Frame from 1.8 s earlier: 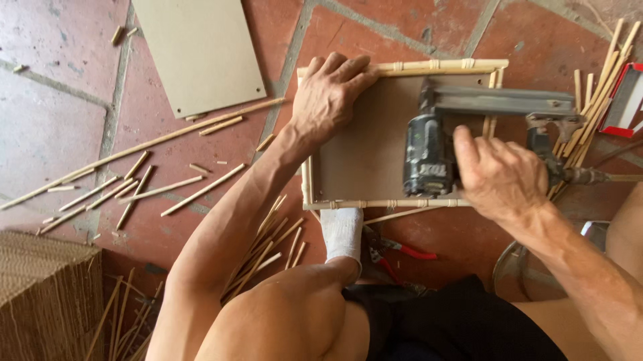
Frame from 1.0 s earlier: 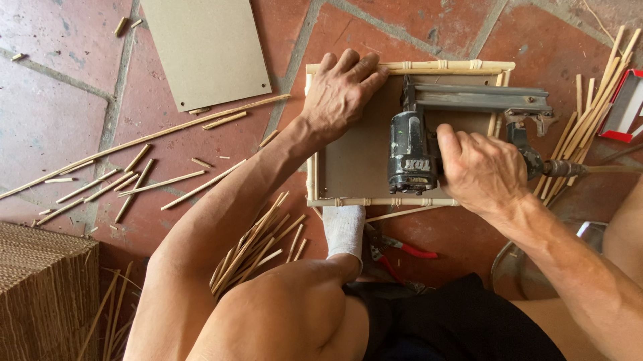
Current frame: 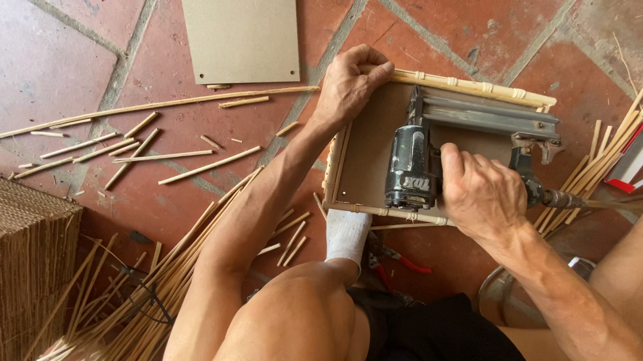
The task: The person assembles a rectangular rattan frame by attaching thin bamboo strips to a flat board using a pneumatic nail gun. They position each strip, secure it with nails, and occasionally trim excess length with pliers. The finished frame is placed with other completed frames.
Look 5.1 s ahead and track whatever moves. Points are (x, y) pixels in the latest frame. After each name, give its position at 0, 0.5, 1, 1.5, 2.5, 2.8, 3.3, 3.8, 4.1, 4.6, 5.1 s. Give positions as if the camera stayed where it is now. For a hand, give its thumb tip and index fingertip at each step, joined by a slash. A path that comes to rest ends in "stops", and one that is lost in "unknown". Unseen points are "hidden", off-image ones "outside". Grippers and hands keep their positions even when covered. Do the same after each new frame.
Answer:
rectangular rattan frame with board base: (432, 148) (434, 147) (444, 163) (434, 154) (454, 160) (440, 159) (434, 157) (431, 160) (424, 145) (429, 147) (432, 139)
pneumatic nail gun: (454, 155) (454, 170) (468, 233) (499, 300) (455, 275) stops
left hand: (390, 67)/(383, 66) (383, 65)/(376, 70) (379, 124)/(368, 114) (361, 102)/(365, 84) (391, 187)/(390, 139) (393, 197)/(396, 158) (393, 187)/(401, 154) (385, 156)/(393, 129) (365, 90)/(367, 69) (356, 74)/(349, 70) (363, 64)/(358, 62)
right hand: (456, 158)/(454, 153) (445, 183)/(448, 156) (476, 251)/(464, 216) (491, 326)/(505, 277) (473, 214)/(487, 190) (428, 192)/(433, 152) (422, 194)/(410, 160) (411, 158)/(407, 134) (398, 95)/(394, 87) (407, 86)/(406, 78) (376, 65)/(378, 64)

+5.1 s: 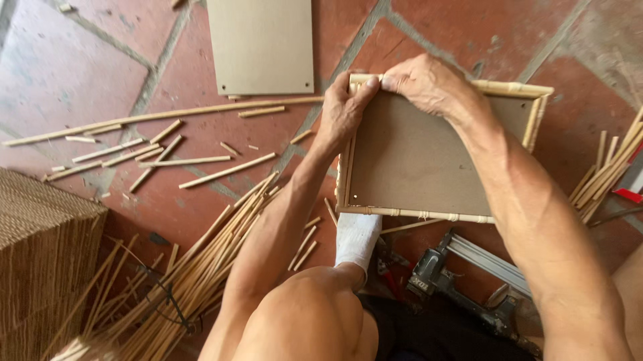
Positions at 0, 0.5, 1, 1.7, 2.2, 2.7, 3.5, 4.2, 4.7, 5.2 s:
rectangular rattan frame with board base: (440, 148) (440, 149) (447, 144) (448, 147) (478, 172) (477, 174) (478, 175) (469, 176) (441, 97) (436, 140)
pneumatic nail gun: (470, 283) (473, 286) (537, 295) (433, 157) (486, 178) (471, 173) (472, 175) (481, 334) (462, 295) (474, 302)
left hand: (375, 79)/(370, 77) (374, 78)/(372, 76) (378, 80)/(377, 82) (384, 91)/(387, 85) (431, 101)/(435, 93) (428, 103)/(425, 89) (430, 104)/(419, 89) (436, 105)/(440, 92) (374, 168)/(381, 149) (357, 126)/(350, 123)
right hand: (387, 80)/(389, 79) (449, 312)/(465, 273) (515, 314)/(538, 268) (425, 170)/(431, 150) (466, 191)/(480, 171) (473, 184)/(469, 167) (478, 186)/(471, 173) (471, 344)/(470, 306) (441, 303)/(457, 279) (428, 299)/(449, 277)

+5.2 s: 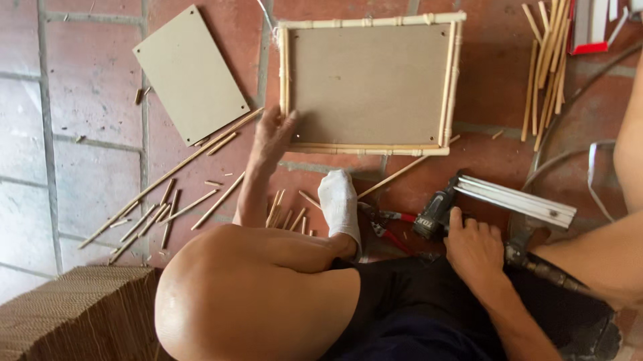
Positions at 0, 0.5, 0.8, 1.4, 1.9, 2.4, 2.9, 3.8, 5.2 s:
rectangular rattan frame with board base: (368, 85) (376, 53) (375, 60) (374, 105) (367, 117) (366, 120) (374, 112) (375, 108) (368, 110)
pneumatic nail gun: (482, 219) (470, 201) (470, 201) (470, 201) (470, 201) (470, 201) (470, 201) (470, 201) (536, 94)
thin bamboo strip: (407, 167) (405, 166) (461, 166) (369, 46) (357, 59) (362, 61) (362, 57) (368, 50) (358, 51)
left hand: (291, 109)/(289, 111) (286, 70)/(301, 87) (286, 79)/(301, 100) (290, 81)/(270, 64) (291, 91)/(289, 79) (332, 70)/(338, 59) (352, 61)/(356, 53) (387, 50)/(392, 31) (389, 51)/(412, 28)
right hand: (447, 238)/(458, 207) (402, 165)/(401, 158) (466, 171)/(457, 163) (370, 46)/(372, 46) (353, 65)/(354, 62) (361, 56)/(353, 61) (422, 22)/(420, 20) (443, 18)/(444, 54) (534, 121)/(523, 99)

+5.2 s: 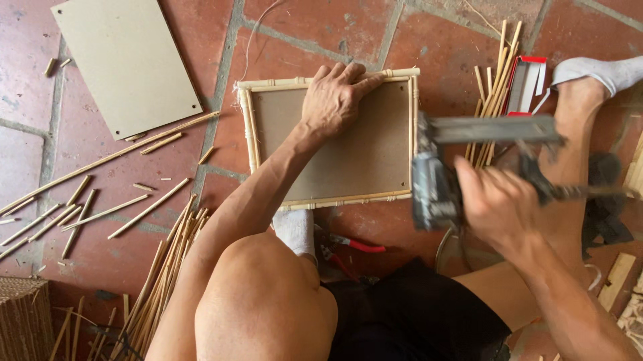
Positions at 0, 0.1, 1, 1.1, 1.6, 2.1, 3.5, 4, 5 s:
pneumatic nail gun: (477, 165) (452, 141) (439, 133) (439, 134) (439, 135) (422, 144) (390, 141) (373, 144) (381, 99)
left hand: (359, 90)/(383, 74) (359, 91)/(382, 73) (362, 91)/(389, 74) (363, 91)/(391, 76) (366, 91)/(394, 77) (358, 88)/(371, 80) (331, 95)/(340, 81) (302, 94)/(315, 78) (321, 83)/(317, 80)
right hand: (469, 180)/(464, 160) (450, 155)/(446, 135) (416, 152)/(434, 136) (415, 155)/(434, 138) (413, 156)/(434, 141) (412, 157)/(417, 136) (392, 163)/(392, 147) (372, 160)/(370, 137) (382, 127)/(393, 96)

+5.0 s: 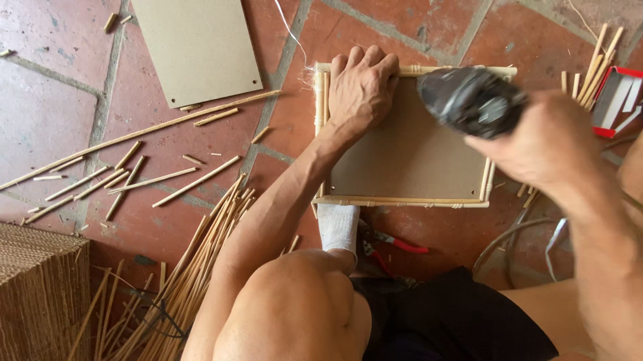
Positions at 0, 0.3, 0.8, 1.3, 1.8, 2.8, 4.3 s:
pneumatic nail gun: (480, 104) (461, 98) (456, 144) (445, 141) (450, 138) (426, 137) (440, 165)
left hand: (397, 74)/(393, 71) (395, 79)/(395, 74) (380, 93)/(398, 68) (378, 94)/(397, 67) (379, 93)/(398, 67) (360, 90)/(372, 67) (403, 177)/(406, 180)
right hand: (464, 134)/(482, 99) (465, 128)/(483, 110) (441, 158)/(456, 146) (444, 151)/(446, 135) (433, 151)/(448, 141) (429, 146)/(425, 133) (459, 168)/(450, 167)

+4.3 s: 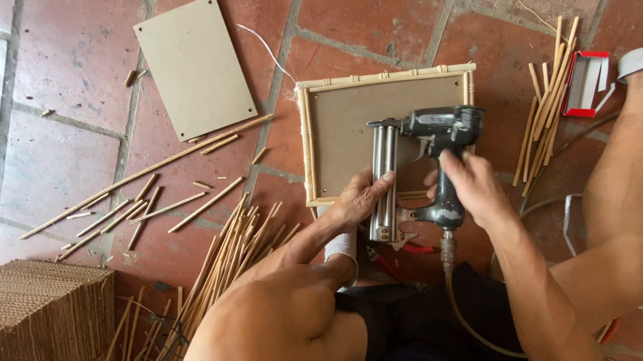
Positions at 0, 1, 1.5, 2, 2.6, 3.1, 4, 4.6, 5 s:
pneumatic nail gun: (424, 160) (423, 156) (423, 155) (432, 155) (456, 180) (493, 146) (414, 126) (417, 127) (407, 132)
thin bamboo strip: (387, 81) (387, 81) (387, 81) (387, 81) (390, 88) stops
left hand: (389, 175)/(396, 180) (388, 181)/(391, 174) (381, 158)/(393, 180) (391, 173)/(397, 202) (338, 102)/(338, 90) (348, 97)/(348, 94) (343, 99)/(365, 84) (342, 95)/(358, 84) (332, 86)/(326, 89)
right hand: (440, 159)/(436, 163) (376, 271)/(379, 238) (387, 248)/(404, 182) (408, 229)/(420, 192) (464, 191)/(463, 184) (482, 171)/(486, 143) (421, 128)/(408, 113) (422, 134)/(411, 117) (405, 145)/(401, 125)

